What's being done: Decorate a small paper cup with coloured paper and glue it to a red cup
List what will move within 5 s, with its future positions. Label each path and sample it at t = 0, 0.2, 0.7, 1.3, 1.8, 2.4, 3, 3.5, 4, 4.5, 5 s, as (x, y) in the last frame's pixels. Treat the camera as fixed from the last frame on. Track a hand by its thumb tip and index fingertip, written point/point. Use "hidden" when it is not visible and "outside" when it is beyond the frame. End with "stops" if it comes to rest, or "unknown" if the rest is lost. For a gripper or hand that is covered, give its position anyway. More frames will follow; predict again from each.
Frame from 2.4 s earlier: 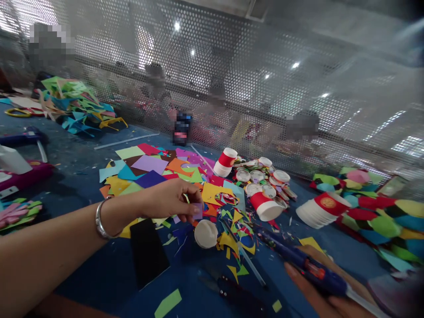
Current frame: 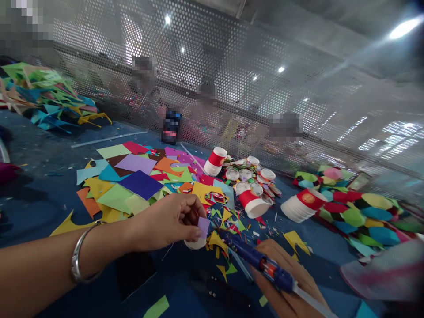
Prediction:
blue hot glue gun: (262, 263) (283, 257) (269, 236) (264, 237) stops
small lilac paper square: (203, 227) (200, 214) (193, 196) (187, 181) (187, 183) (187, 183) (192, 199) (195, 205) (194, 205) (187, 187) (182, 178)
dark blue paper strip: hidden hidden hidden hidden hidden hidden (201, 203) (199, 204) (198, 207) (198, 188) (192, 175)
left hand: (203, 235)/(203, 220) (204, 222)/(201, 208) (197, 200)/(195, 191) (188, 185)/(186, 175) (188, 187)/(187, 178) (188, 187)/(187, 177) (192, 203)/(194, 193) (195, 212)/(196, 200) (198, 210)/(195, 201) (191, 189)/(187, 182) (186, 180)/(182, 174)
right hand: (264, 271)/(250, 261) (280, 264)/(271, 251) (278, 244)/(270, 230) (175, 238)/(174, 232) (171, 231)/(169, 232) (172, 235)/(168, 234) (205, 201)/(206, 202) (203, 203)/(203, 203) (201, 204)/(201, 205) (204, 199)/(206, 198) (161, 241)/(160, 246)

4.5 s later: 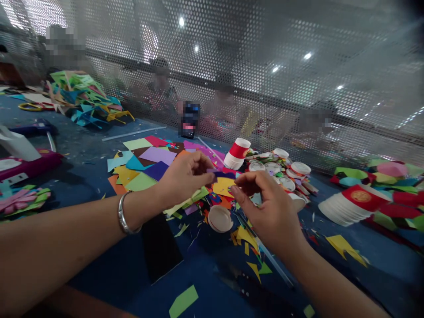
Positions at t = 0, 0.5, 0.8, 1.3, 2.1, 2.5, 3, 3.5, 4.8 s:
small lilac paper square: (212, 175) (206, 167) (205, 167) (205, 168) (205, 166) (201, 163) (201, 162) (202, 169) (209, 178)
dark blue paper strip: (225, 176) (217, 164) (217, 163) (217, 164) (216, 162) (211, 161) (211, 161) (213, 166) (221, 174)
left hand: (217, 177)/(212, 170) (209, 168)/(206, 163) (209, 169)/(205, 163) (210, 170)/(206, 163) (208, 167)/(204, 160) (205, 165)/(200, 160) (204, 166)/(200, 159) (207, 170)/(202, 163) (216, 180)/(210, 173)
right hand: (232, 188)/(234, 187) (187, 229)/(185, 235) (189, 229)/(185, 233) (186, 231)/(184, 232) (175, 217)/(169, 216) (178, 223)/(177, 220) (198, 226)/(191, 223) (190, 227)/(193, 228) (212, 226)/(215, 230)

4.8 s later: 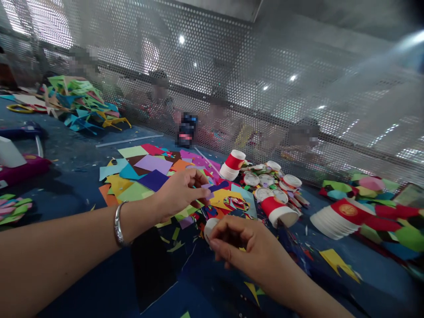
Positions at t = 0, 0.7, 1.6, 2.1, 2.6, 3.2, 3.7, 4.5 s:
small lilac paper square: (206, 190) (215, 204) (224, 217) (230, 212) (231, 212) (231, 216) (218, 235) (218, 209)
dark blue paper strip: (218, 186) (228, 195) (238, 210) (245, 205) (247, 206) (246, 208) (232, 222) (221, 194)
left hand: (214, 192)/(207, 184) (222, 200)/(213, 195) (237, 221)/(224, 213) (214, 228)/(219, 225) (225, 245)/(224, 242) (195, 202)/(196, 202) (220, 229)/(229, 210) (226, 206)/(216, 200)
right hand: (209, 242)/(212, 246) (235, 216)/(241, 217) (229, 211)/(232, 221) (235, 207)/(238, 215) (237, 209)/(238, 214) (236, 211)/(237, 217) (224, 228)/(227, 235) (259, 214)/(260, 220)

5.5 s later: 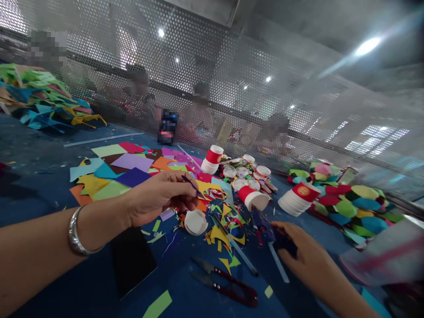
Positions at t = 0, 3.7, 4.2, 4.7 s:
blue hot glue gun: (272, 236) hidden hidden (291, 264)
small lilac paper square: hidden (204, 216) (203, 213) (199, 203)
left hand: (202, 192)/(197, 194) (206, 219)/(205, 211) (205, 216)/(204, 210) (202, 206)/(202, 199)

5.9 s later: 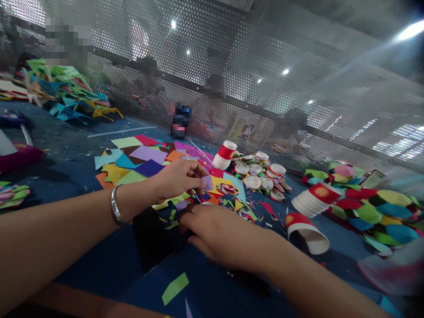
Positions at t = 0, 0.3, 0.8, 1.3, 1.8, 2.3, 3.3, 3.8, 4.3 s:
small lilac paper square: (207, 183) (208, 184) (208, 184) (208, 186) (214, 196) (220, 205) (228, 203) stops
left hand: (207, 186)/(208, 181) (208, 187)/(208, 182) (208, 186)/(209, 182) (209, 189)/(209, 184) (218, 202)/(218, 185) (223, 214)/(223, 196) (235, 216)/(223, 193) (236, 216)/(223, 193) (232, 206)/(225, 193)
right hand: (191, 238)/(188, 236) (192, 239)/(189, 240) (191, 240)/(185, 237) (194, 241)/(189, 240) (230, 193)/(230, 193) (230, 188)/(232, 192) (233, 190)/(234, 192) stops

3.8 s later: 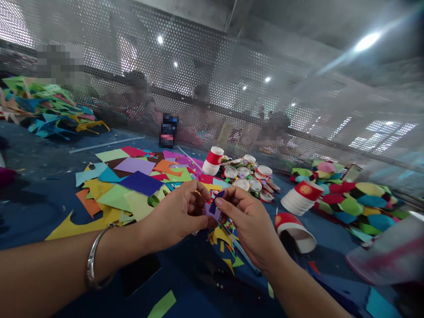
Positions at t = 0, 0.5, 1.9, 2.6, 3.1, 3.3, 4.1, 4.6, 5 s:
small lilac paper square: (212, 210) (214, 211) (207, 209) (209, 213) (204, 211) (206, 209) (200, 210) (201, 206) (201, 206)
dark blue paper strip: (217, 200) (217, 200) (215, 201) (215, 206) (212, 206) (214, 204) (211, 206) stops
small white cut-down paper cup: (198, 226) (198, 226) (198, 226) (199, 223) (201, 221) (200, 218) (204, 216) (202, 207) (203, 207)
left hand: (220, 222)/(208, 200) (216, 213)/(209, 200) (209, 206)/(207, 192) (202, 230)/(201, 195) (200, 233)/(206, 187) (199, 233)/(208, 187) (203, 229)/(207, 184) (205, 220)/(206, 181) (204, 220)/(208, 180)
right hand: (215, 197)/(218, 201) (216, 199)/(218, 202) (218, 200)/(219, 204) (222, 199)/(224, 210) (217, 200)/(219, 212) (222, 195)/(222, 209) (218, 198)/(219, 209) stops

